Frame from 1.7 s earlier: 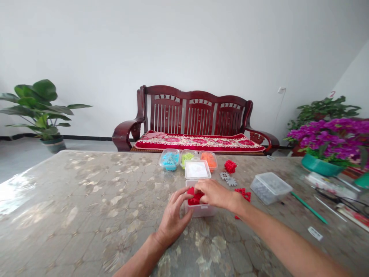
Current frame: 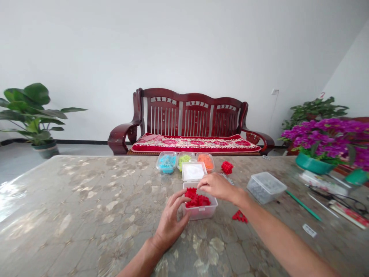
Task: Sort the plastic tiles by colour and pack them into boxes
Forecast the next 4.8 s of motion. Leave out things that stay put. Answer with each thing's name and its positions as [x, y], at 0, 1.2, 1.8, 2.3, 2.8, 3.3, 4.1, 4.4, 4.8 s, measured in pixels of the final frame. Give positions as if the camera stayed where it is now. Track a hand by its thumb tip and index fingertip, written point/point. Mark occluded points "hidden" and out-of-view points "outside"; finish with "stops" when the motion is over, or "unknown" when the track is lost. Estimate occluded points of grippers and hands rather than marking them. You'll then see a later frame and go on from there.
bunch of red plastic tiles: [227, 167] [226, 167] [201, 184] [199, 188] [207, 191] [197, 192] [199, 196] stops
right hand: [204, 186]/[199, 188] [226, 171]/[227, 165] [204, 192]/[194, 172] [202, 198]/[192, 178] [209, 198]/[198, 182] [199, 202]/[190, 184] [206, 199]/[200, 186] [205, 199]/[198, 195] [206, 201]/[200, 200]

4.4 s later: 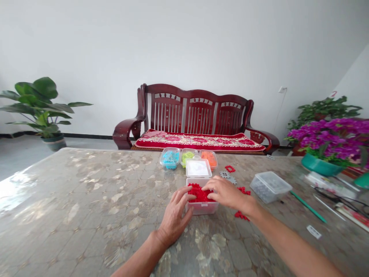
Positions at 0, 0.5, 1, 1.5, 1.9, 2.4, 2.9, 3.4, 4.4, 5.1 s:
red square frame tile: [230, 168] [230, 168] [230, 168] [230, 168] [230, 168] [230, 168] [230, 168] [229, 168] [196, 188] [204, 192]
left hand: [189, 206]/[196, 200] [189, 206]/[196, 201] [187, 206]/[195, 201] [187, 206]/[194, 201] [188, 206]/[194, 202] [187, 205]/[193, 203] [188, 204]/[193, 203] [188, 205]/[193, 203] [189, 206]/[195, 192] [190, 206]/[196, 198]
right hand: [208, 196]/[201, 191] [209, 197]/[203, 197] [212, 192]/[207, 191] [208, 187]/[202, 184] [206, 193]/[202, 193] [219, 185]/[211, 179] [235, 177]/[232, 172] [227, 170]/[230, 167] [201, 193]/[195, 196] [209, 198]/[206, 192]

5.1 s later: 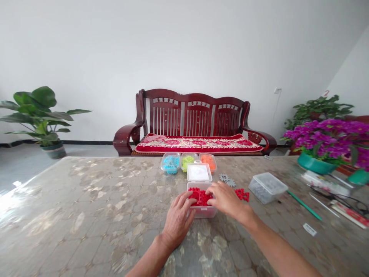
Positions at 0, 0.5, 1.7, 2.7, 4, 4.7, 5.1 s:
red square frame tile: [205, 196] [209, 185] hidden hidden hidden hidden hidden
left hand: [192, 210]/[197, 203] [192, 210]/[198, 200] [191, 208]/[198, 194] [191, 209]/[197, 201] stops
right hand: [210, 202]/[207, 196] [215, 186]/[214, 186] [224, 185]/[219, 183] [217, 192]/[210, 185] [210, 191]/[204, 187] [212, 187]/[208, 190] [213, 192]/[210, 193]

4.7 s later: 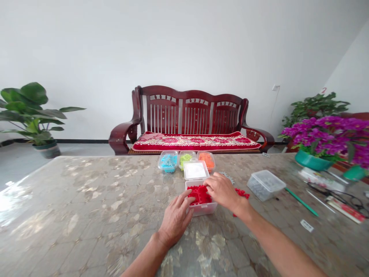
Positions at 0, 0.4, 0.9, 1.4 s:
right hand: [210, 186]/[206, 188] [211, 190]/[208, 192] [204, 194]/[203, 196] [237, 181]/[232, 181]

